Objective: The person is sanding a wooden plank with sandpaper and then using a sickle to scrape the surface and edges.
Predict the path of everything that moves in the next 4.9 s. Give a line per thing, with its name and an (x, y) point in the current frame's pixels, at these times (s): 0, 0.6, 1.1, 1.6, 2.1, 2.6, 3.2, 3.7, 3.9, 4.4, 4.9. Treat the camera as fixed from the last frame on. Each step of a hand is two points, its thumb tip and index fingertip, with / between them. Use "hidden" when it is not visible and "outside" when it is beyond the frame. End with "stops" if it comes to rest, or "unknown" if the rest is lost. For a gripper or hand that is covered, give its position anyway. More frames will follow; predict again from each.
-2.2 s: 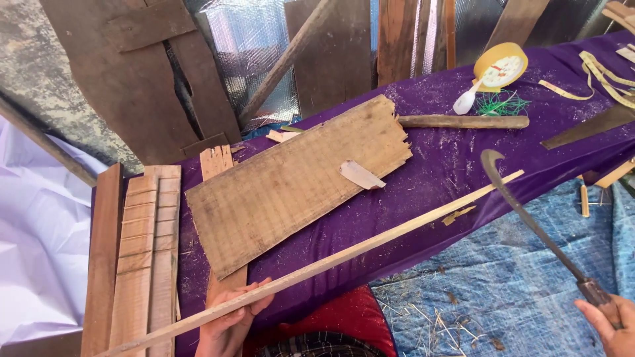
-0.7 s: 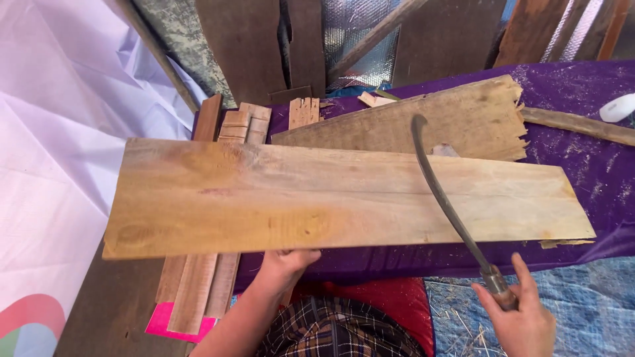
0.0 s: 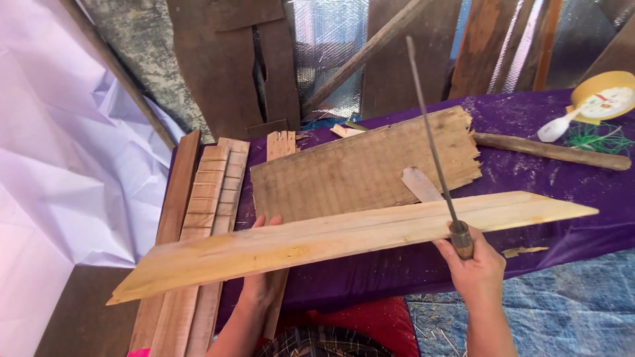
long pale wooden plank: (347, 234) (348, 226) (349, 224) (345, 221) (339, 223) stops
sickle with wooden handle: (446, 196) (433, 277) (500, 264) (498, 265) (510, 269) (497, 267) (445, 279) (526, 259) (510, 260) (502, 265) (498, 269)
left hand: (266, 248)/(262, 218) (265, 248)/(271, 234) (263, 247)/(272, 233) (261, 247)/(273, 226) (261, 247)/(275, 224) (259, 247)/(273, 224) (258, 247)/(273, 225) (257, 248)/(272, 225) (255, 247)/(272, 226) (257, 248)/(273, 226) (253, 252)/(269, 231)
right hand: (438, 244)/(453, 227) (475, 328)/(491, 317) (513, 325)/(526, 325) (509, 322)/(529, 336) (523, 330)/(540, 345) (513, 326)/(531, 338) (489, 332)/(507, 324) (531, 310)/(504, 318) (517, 306)/(490, 318) (519, 316)/(487, 328) (518, 320)/(485, 334)

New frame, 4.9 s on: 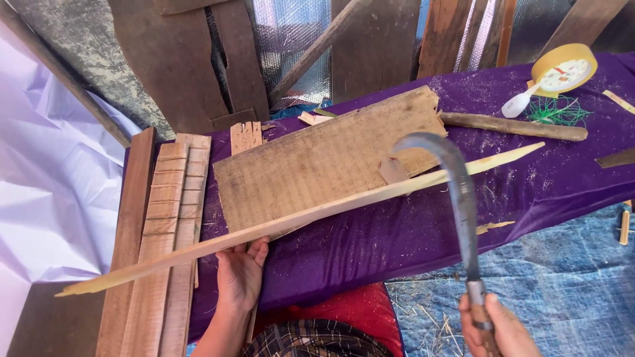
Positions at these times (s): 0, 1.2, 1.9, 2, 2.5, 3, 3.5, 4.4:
sickle with wooden handle: (469, 246) (436, 258) (481, 245) (490, 237) (482, 240) (477, 243) (416, 251) (494, 246)
left hand: (220, 254)/(237, 230) (205, 262)/(241, 232) stops
right hand: (489, 294)/(459, 310) (465, 311)/(435, 326) (490, 294)/(461, 307) (498, 287)/(469, 301) (489, 290)/(459, 304) (485, 292)/(454, 303) (448, 300)/(462, 293) (494, 300)/(504, 305)

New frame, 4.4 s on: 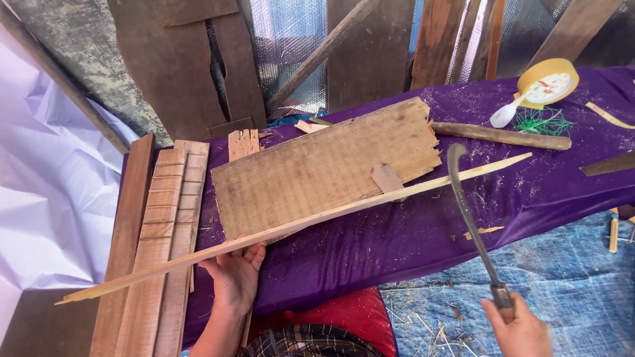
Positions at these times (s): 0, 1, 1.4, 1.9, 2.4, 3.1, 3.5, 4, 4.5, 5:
sickle with wooden handle: (482, 250) (489, 240) (477, 247) (464, 257) (453, 258) (466, 250) (473, 248) (418, 267) (476, 238) (481, 231)
left hand: (202, 262)/(241, 236) (205, 262)/(236, 244) (205, 263)/(236, 244) (206, 264)/(236, 244) (207, 262)/(235, 244) (206, 263)/(237, 244) (207, 263)/(239, 242) (205, 260)/(235, 243) (198, 262)/(233, 225) (196, 262)/(233, 225)
right hand: (483, 303)/(493, 307) (480, 269)/(468, 275) (472, 282)/(459, 285) (460, 292)/(449, 294) (451, 292)/(441, 294) (454, 283)/(447, 289) (460, 282)/(456, 289) (420, 307)/(413, 304) (464, 274)/(479, 270) (491, 270)/(502, 261)

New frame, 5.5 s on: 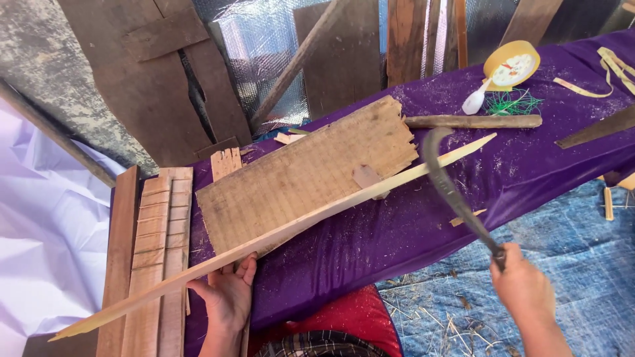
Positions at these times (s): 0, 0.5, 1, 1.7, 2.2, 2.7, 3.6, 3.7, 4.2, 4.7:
long pale wooden plank: (288, 230) (278, 242) (270, 250) (269, 260) (282, 268) (298, 279) (298, 271) stops
sickle with wooden handle: (474, 224) (439, 270) (452, 278) (498, 258) (505, 239) (508, 247) (436, 260) (436, 258) (435, 258) (419, 264)
left hand: (187, 286)/(223, 243) (198, 277)/(215, 246) (177, 280)/(180, 240) outside/(196, 353) unknown
right hand: (492, 262)/(504, 257) (468, 309)/(474, 293) (481, 322)/(487, 310) (494, 282)/(478, 296) (501, 254)/(490, 275) (502, 261)/(492, 280) (455, 284)/(454, 264) (454, 284)/(455, 263) (452, 286)/(453, 267) (423, 283)/(447, 244)

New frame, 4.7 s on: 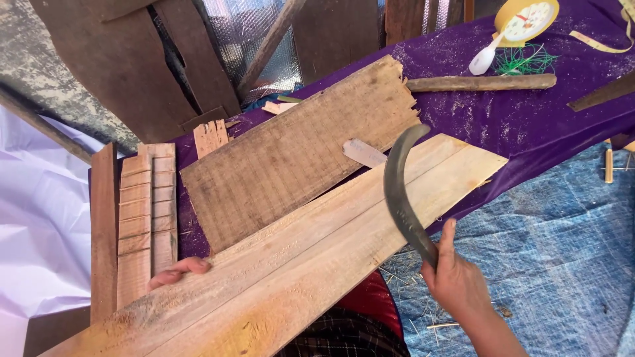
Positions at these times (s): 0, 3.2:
long pale wooden plank: (298, 256) (309, 228)
left hand: (152, 306)/(178, 278) outside/(259, 345)
right hand: (426, 262)/(452, 223) (348, 152)/(367, 136)

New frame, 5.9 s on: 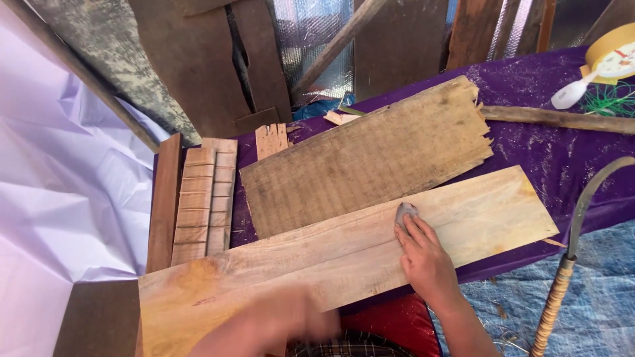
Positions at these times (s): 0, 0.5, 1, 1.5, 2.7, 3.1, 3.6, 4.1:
small sandpaper piece: (406, 213) (432, 199) (432, 197) (429, 206) (427, 203) (486, 177) (467, 174) (418, 211)
left hand: (322, 334)/(319, 291) (313, 267)/(289, 229) stops
right hand: (408, 249)/(396, 227) (436, 218)/(430, 206) (445, 222)/(433, 200) (452, 233)/(430, 213) (442, 225)/(422, 211) (483, 201)/(473, 192) (475, 196)/(463, 180) (438, 239)/(423, 220)

